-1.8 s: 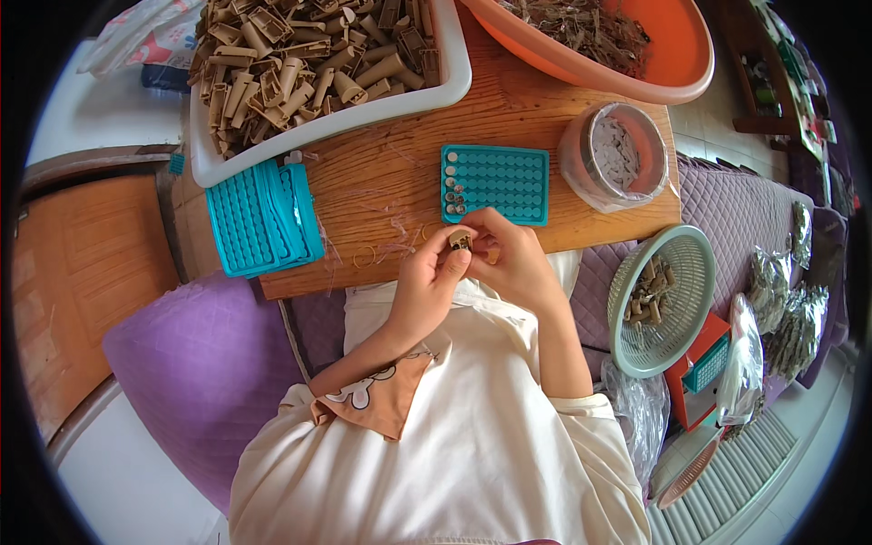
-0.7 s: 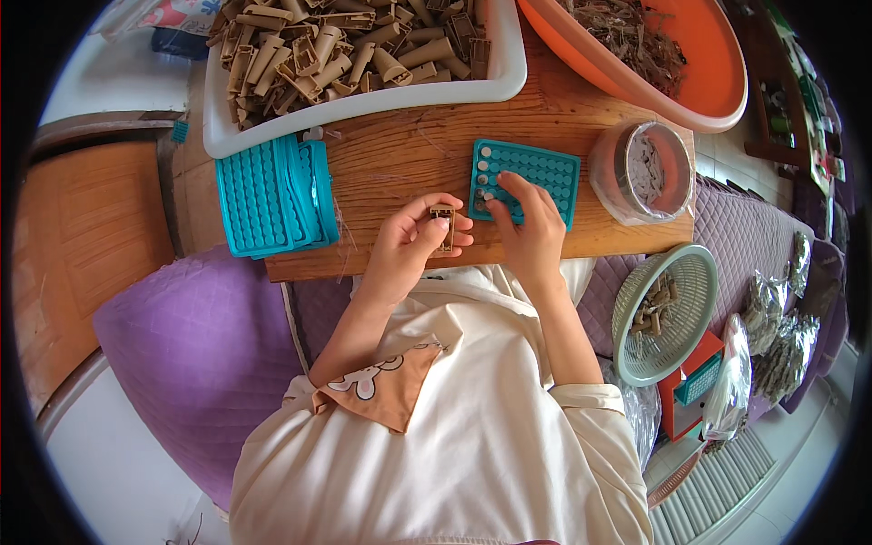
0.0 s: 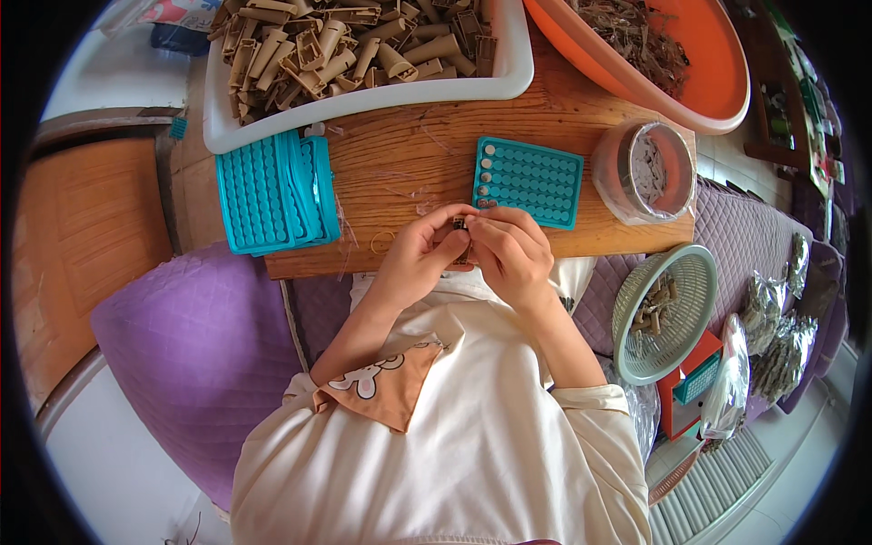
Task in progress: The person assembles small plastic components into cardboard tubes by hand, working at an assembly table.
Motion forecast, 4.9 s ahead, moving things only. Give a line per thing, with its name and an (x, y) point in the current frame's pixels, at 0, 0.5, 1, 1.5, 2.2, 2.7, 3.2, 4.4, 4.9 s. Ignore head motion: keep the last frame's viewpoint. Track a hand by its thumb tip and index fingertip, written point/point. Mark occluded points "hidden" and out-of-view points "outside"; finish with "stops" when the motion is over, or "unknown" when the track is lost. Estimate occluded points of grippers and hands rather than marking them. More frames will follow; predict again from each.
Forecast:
tan casing half with wired light string: (459, 234) (451, 236) (467, 237) (473, 242) (443, 230) (441, 229) (436, 234) (459, 241) (459, 244)
single button battery: (493, 203) (492, 204) (487, 228) (479, 238) hidden hidden hidden hidden hidden
left hand: (465, 230)/(476, 212) (456, 227)/(466, 213) (471, 240)/(483, 217) (479, 246)/(492, 228) (447, 221)/(469, 209) (445, 224)/(462, 209) (443, 227)/(459, 208) (467, 239)/(481, 224) (468, 243)/(479, 230)
right hand: (479, 229)/(479, 225) (500, 210)/(503, 198) (496, 233)/(512, 221) (493, 247)/(498, 235) (486, 148)/(467, 115) outside outside outside outside

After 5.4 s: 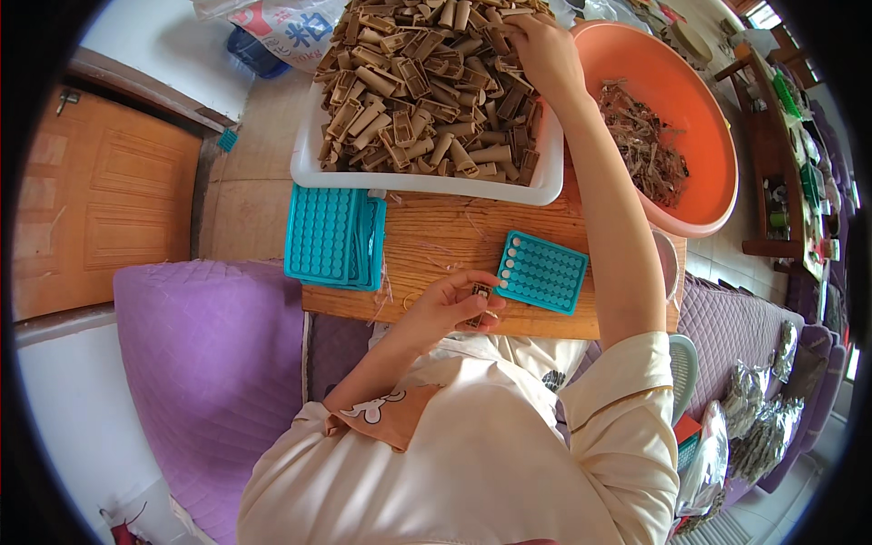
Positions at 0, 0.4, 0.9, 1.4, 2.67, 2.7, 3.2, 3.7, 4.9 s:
tan casing half with wired light string: (478, 302) (483, 257) (530, 268) (547, 283) (548, 293) (549, 294) (551, 283) (536, 275) (532, 278)
tan casing cover half: hidden (584, 157) (558, 282) (558, 285) (551, 289) (551, 290) (554, 282) (538, 274) (534, 277)
left hand: (485, 300)/(495, 283) (471, 245)/(486, 225) (530, 280)/(534, 244) (553, 301)/(553, 262) (555, 284)/(567, 284) (554, 281)/(568, 283) (540, 265)/(563, 264) (524, 257)/(548, 260) (519, 257)/(546, 263)
right hand: (511, 34)/(507, 21) (599, 171)/(575, 149) (552, 296)/(554, 277) (540, 302)/(549, 281) (529, 308)/(540, 296) (531, 307)/(541, 295) (580, 307)/(573, 306) (633, 261)/(634, 255) (663, 259)/(661, 253)

